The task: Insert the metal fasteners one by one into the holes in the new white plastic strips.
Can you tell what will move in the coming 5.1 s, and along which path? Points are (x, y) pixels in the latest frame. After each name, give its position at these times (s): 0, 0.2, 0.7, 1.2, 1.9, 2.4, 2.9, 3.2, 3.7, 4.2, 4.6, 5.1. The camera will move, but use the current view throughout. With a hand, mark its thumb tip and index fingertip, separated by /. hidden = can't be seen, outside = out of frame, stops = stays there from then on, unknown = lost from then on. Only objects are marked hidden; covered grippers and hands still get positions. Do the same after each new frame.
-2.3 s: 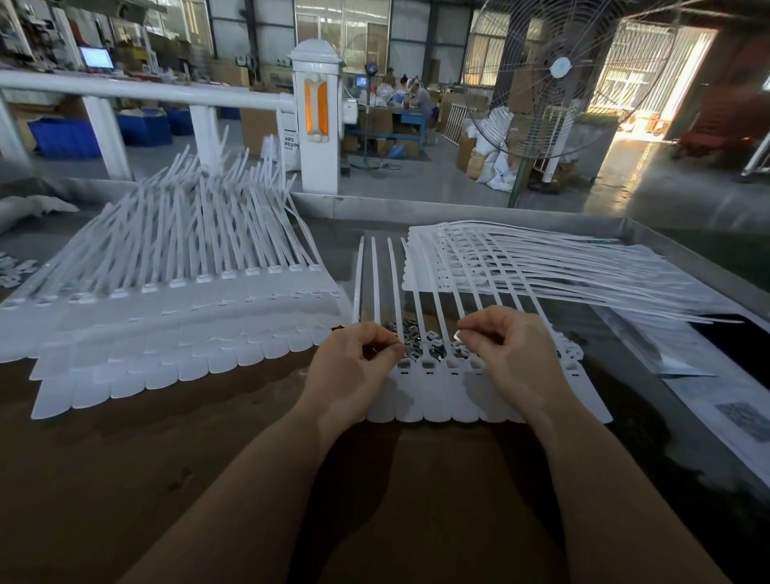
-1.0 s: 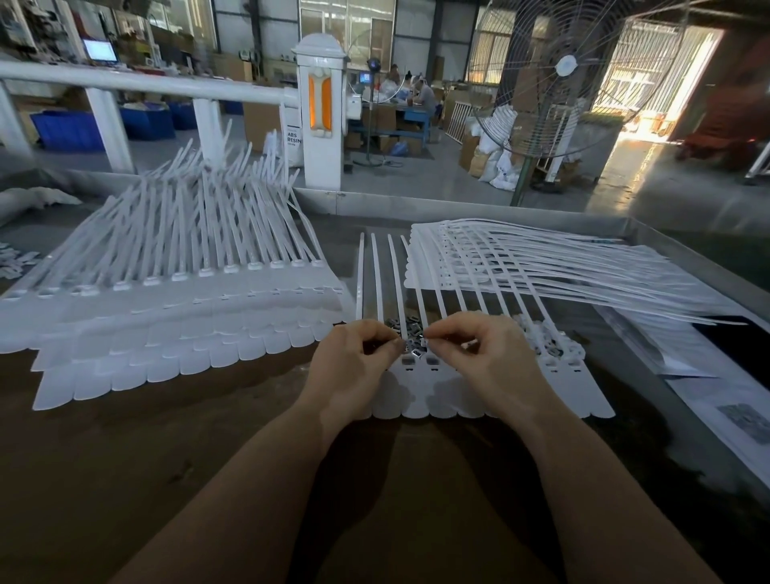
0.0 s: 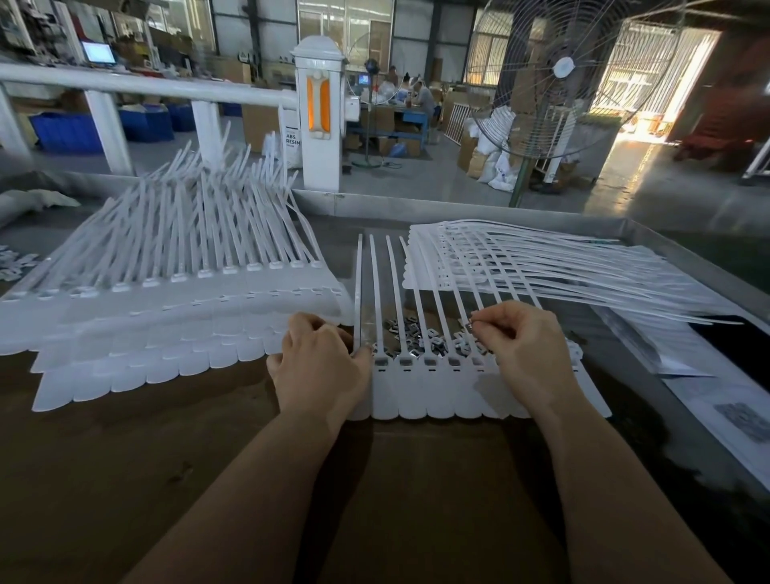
white plastic seal strip sheet: (445, 364) (437, 360) (432, 359) (433, 360) (432, 361) (433, 363) (426, 367) (425, 366) (426, 367) (433, 367) stops
small metal fastener: (469, 325) (462, 332) (459, 349) hidden hidden hidden hidden hidden hidden hidden hidden hidden
left hand: (365, 337)/(345, 333) (354, 327)/(346, 323) (346, 323)/(341, 317) (345, 325)/(340, 318) (344, 327)/(337, 318) (343, 328)/(337, 318) (346, 334)/(337, 328) (348, 331)/(335, 325) (346, 333)/(335, 327) (381, 323)/(376, 309) (435, 357)/(431, 339) (429, 357)/(429, 355)
right hand: (474, 319)/(467, 315) (467, 324)/(459, 324) (459, 341)/(456, 346) (460, 346)/(455, 353) (476, 338)/(458, 339) (461, 342)/(447, 338) (424, 325)/(416, 315) (418, 321)/(408, 310) (424, 312)/(420, 316) (439, 339)/(434, 340) (428, 353)/(423, 351) (451, 340)/(448, 342)

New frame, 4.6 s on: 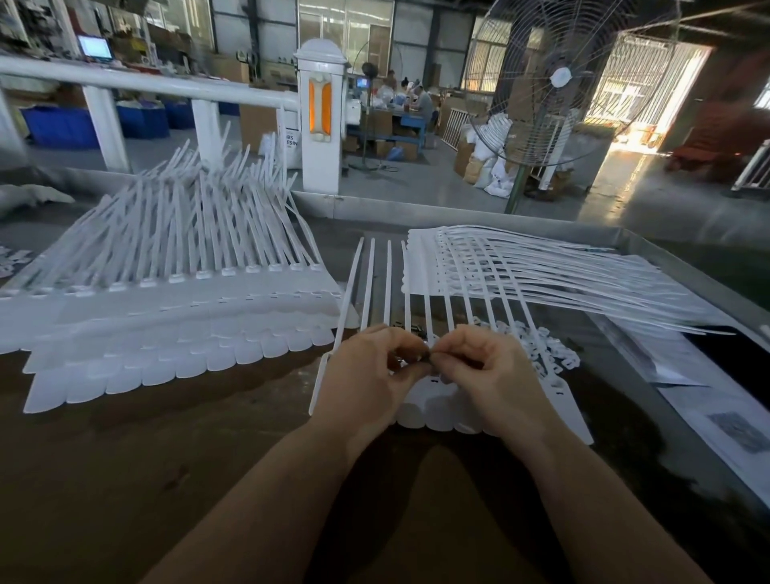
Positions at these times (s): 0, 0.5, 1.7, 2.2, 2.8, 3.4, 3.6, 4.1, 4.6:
small metal fastener: (428, 356) (449, 352) (432, 359) (429, 356) (431, 351) (435, 353) (465, 340) (476, 367) (475, 375)
left hand: (437, 362)/(433, 344) (430, 362)/(430, 360) (433, 359)/(440, 345) (432, 355)/(439, 351) (429, 352)/(438, 343) (415, 350)/(425, 353) (411, 349)/(420, 348) (403, 346)/(410, 341) (404, 348)/(412, 345)
right hand: (429, 358)/(424, 356) (452, 345)/(450, 347) (432, 359)/(427, 353) (432, 359)/(428, 353) (440, 350)/(424, 345) (440, 351)/(434, 351) (468, 338)/(462, 336) (473, 356)/(475, 359) (474, 362)/(472, 363)

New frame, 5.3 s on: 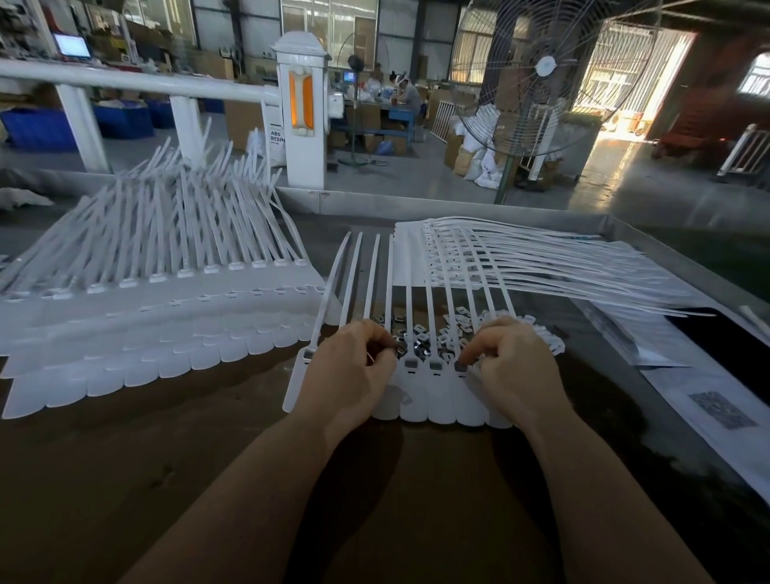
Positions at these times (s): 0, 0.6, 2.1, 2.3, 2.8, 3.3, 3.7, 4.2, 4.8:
small metal fastener: hidden hidden hidden hidden hidden (409, 354) (460, 343) (520, 358) hidden
left hand: (394, 339)/(399, 337) (394, 339)/(399, 333) (413, 356)/(419, 353) (414, 357)/(420, 353) (408, 353)/(422, 340) (407, 348)/(409, 326) (399, 328)/(403, 312) (331, 310)/(331, 301) (330, 330)/(330, 313)
right hand: (487, 355)/(456, 361) (476, 345)/(450, 349) (489, 351)/(484, 353) (490, 349)/(479, 349) (471, 340)/(459, 335) (409, 353)/(403, 348) (460, 336)/(458, 342) (523, 347)/(516, 351) (517, 354)/(510, 360)

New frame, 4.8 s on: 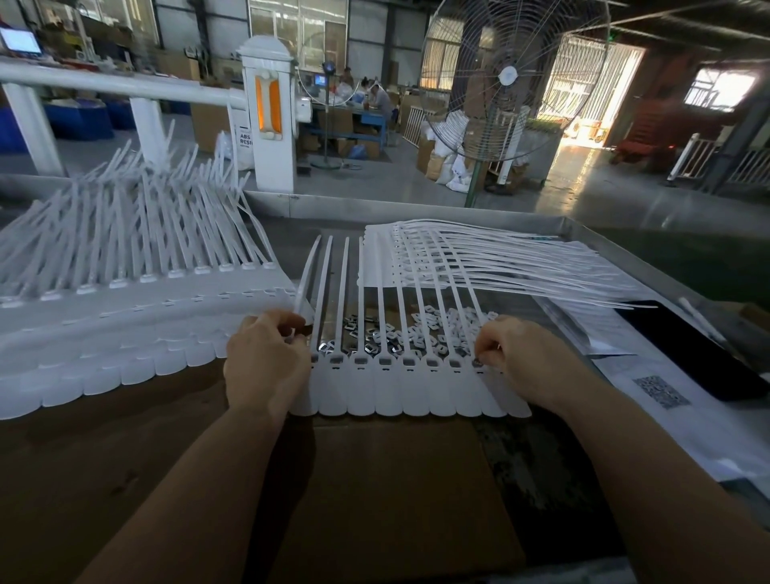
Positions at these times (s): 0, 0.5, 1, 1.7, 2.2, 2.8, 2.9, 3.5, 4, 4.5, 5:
small metal fastener: hidden hidden hidden hidden hidden (449, 329) (480, 342) (501, 361) hidden hidden hidden
left hand: (299, 331)/(299, 314) (296, 342)/(302, 316) (301, 343)/(306, 319) (296, 346)/(307, 319) (295, 344)/(308, 317) (304, 342)/(312, 315) stops
right hand: (479, 348)/(473, 355) (480, 335)/(474, 345) (371, 331)/(358, 331) (333, 333)/(324, 334) (327, 336)/(323, 332) (448, 331)/(443, 319) (479, 342)/(476, 333) (502, 352)/(496, 353) (507, 347)/(498, 349) (463, 330)/(452, 327) (436, 330)/(427, 321)

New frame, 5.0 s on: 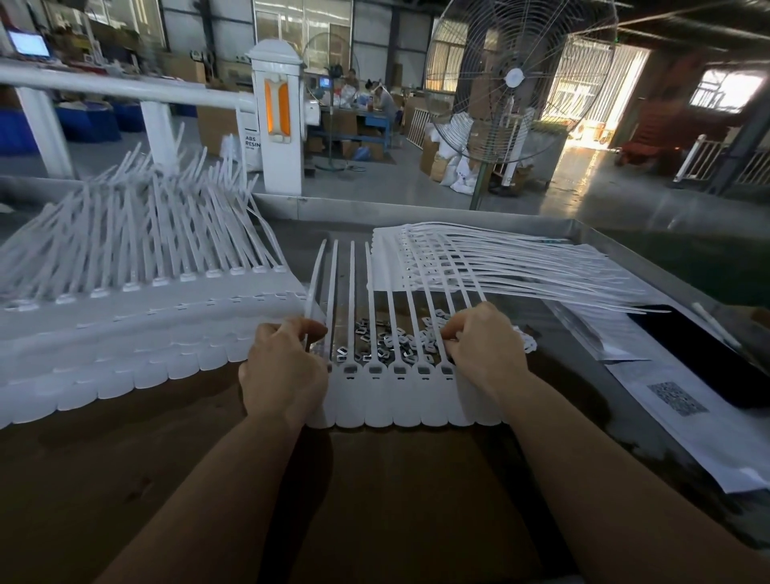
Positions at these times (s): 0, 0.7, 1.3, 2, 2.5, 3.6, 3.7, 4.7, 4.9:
white plastic seal strip sheet: (402, 368) (411, 368) (411, 369) (419, 368) (421, 367) (420, 369) stops
small white plastic cap: hidden hidden hidden (348, 350) (338, 353) (316, 368) hidden hidden hidden
left hand: (315, 350)/(324, 322) (306, 342)/(318, 320) (321, 338)/(324, 326) (315, 338)/(315, 324) (320, 334)/(320, 320) (319, 346)/(319, 327) stops
right hand: (447, 334)/(438, 325) (345, 339)/(338, 329) (354, 340)/(345, 332) (350, 346)/(345, 335) (339, 352)/(335, 345) (314, 364)/(322, 371) (312, 365)/(320, 370) (474, 341)/(458, 335) (471, 348)/(459, 338)

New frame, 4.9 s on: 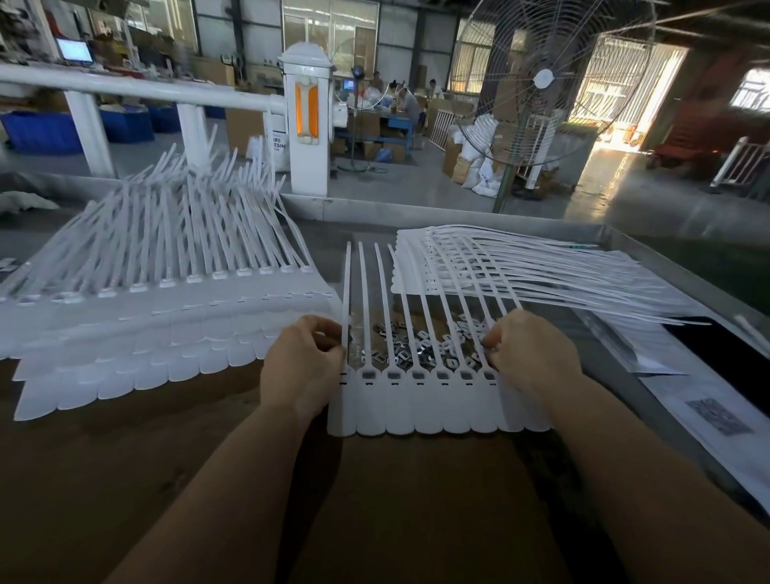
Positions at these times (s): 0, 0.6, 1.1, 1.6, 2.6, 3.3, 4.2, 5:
small white plastic cap: hidden hidden hidden (464, 315) (370, 368) (367, 370) hidden hidden
right hand: (497, 354)/(485, 342) (493, 346)/(473, 334) (491, 341)/(474, 331) (473, 300)/(464, 292) (368, 360)/(368, 364) (371, 368)/(368, 369) (500, 329)/(494, 318) (517, 340)/(500, 319)

